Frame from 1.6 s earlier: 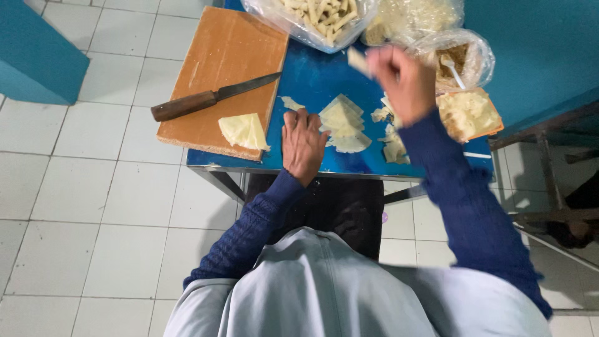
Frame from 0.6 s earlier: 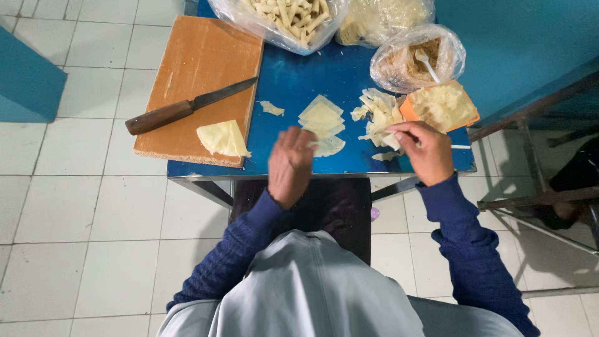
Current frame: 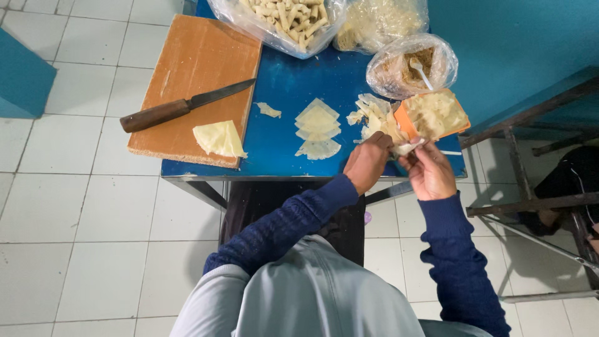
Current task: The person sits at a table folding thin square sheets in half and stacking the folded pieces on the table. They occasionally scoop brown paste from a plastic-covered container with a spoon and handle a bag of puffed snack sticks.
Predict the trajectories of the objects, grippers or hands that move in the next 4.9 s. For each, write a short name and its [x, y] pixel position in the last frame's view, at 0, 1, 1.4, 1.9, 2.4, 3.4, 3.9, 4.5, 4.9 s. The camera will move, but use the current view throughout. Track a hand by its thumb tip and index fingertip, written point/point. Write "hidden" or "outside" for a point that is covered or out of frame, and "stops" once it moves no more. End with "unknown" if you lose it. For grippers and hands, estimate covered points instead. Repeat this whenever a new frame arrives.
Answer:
white plastic spoon: [421, 73] [421, 73] [421, 73] [421, 73] [421, 73] [419, 70] [429, 71] [348, 141] [337, 145]
torn pastry scrap: [405, 148] [407, 180] [364, 162] [330, 165] [321, 158] hidden hidden hidden hidden
left hand: [386, 152]/[390, 146] [378, 158]/[398, 137] [366, 175]/[361, 160] [317, 160]/[314, 160] [311, 155]/[300, 148] [305, 153]/[299, 145] [301, 154]/[294, 148] [305, 149]/[301, 146] [301, 146]/[299, 139]
right hand: [418, 147]/[412, 139] [417, 175]/[411, 168] [376, 161]/[382, 155] [332, 168]/[339, 161] [328, 154]/[339, 138] [432, 64]/[424, 70] [442, 73]/[441, 71] [373, 146]/[369, 142] [362, 147]/[361, 143]

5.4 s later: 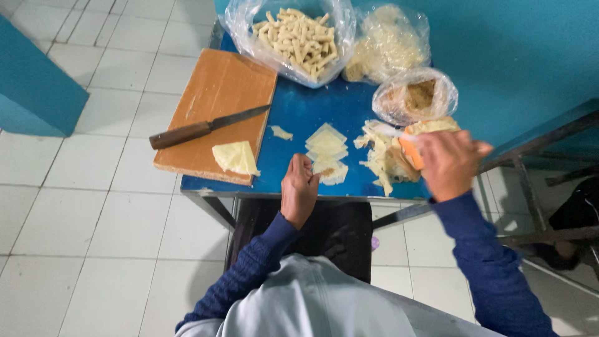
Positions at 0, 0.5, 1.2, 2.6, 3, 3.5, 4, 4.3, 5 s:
white plastic spoon: [393, 132] [416, 104] stops
left hand: [318, 175]/[308, 165] [318, 176]/[308, 163] [312, 165]/[309, 156] [323, 169]/[319, 148] [328, 178]/[322, 158] [325, 167]/[325, 167] [328, 188]/[328, 167] [324, 171]/[326, 166] [318, 176]/[319, 176]
right hand: [422, 140]/[422, 146] [353, 164]/[353, 159] [345, 167]/[349, 164] [339, 168]/[340, 165] [348, 178]/[341, 169] [338, 167]/[339, 162] [342, 176]/[335, 166] [336, 179]/[336, 166] [328, 187]/[331, 178]

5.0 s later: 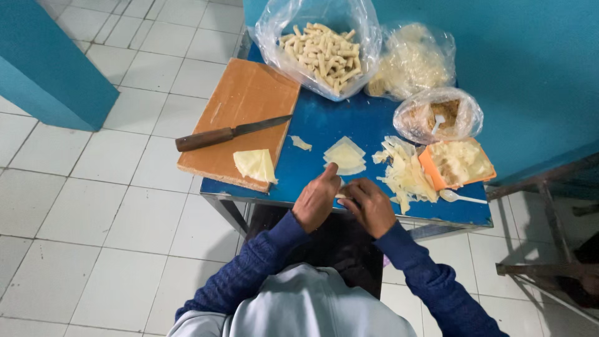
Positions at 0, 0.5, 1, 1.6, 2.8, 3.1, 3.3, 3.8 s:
white plastic spoon: [437, 123] [437, 123] [437, 123] [437, 123] [437, 123] [439, 125] [434, 125] [452, 119]
left hand: [333, 188]/[334, 188] [333, 195]/[333, 193] [335, 198]/[334, 190] [331, 187]/[331, 183] [326, 166]/[326, 157] [326, 162]/[328, 153] [328, 162]/[328, 153] [327, 161]/[326, 147]
right hand: [342, 199]/[346, 190] [343, 196]/[344, 192] [344, 195]/[345, 188] [352, 196]/[348, 187] [466, 108]/[460, 105] [435, 126]/[432, 118] [429, 121]/[430, 114] [464, 108]/[463, 106]

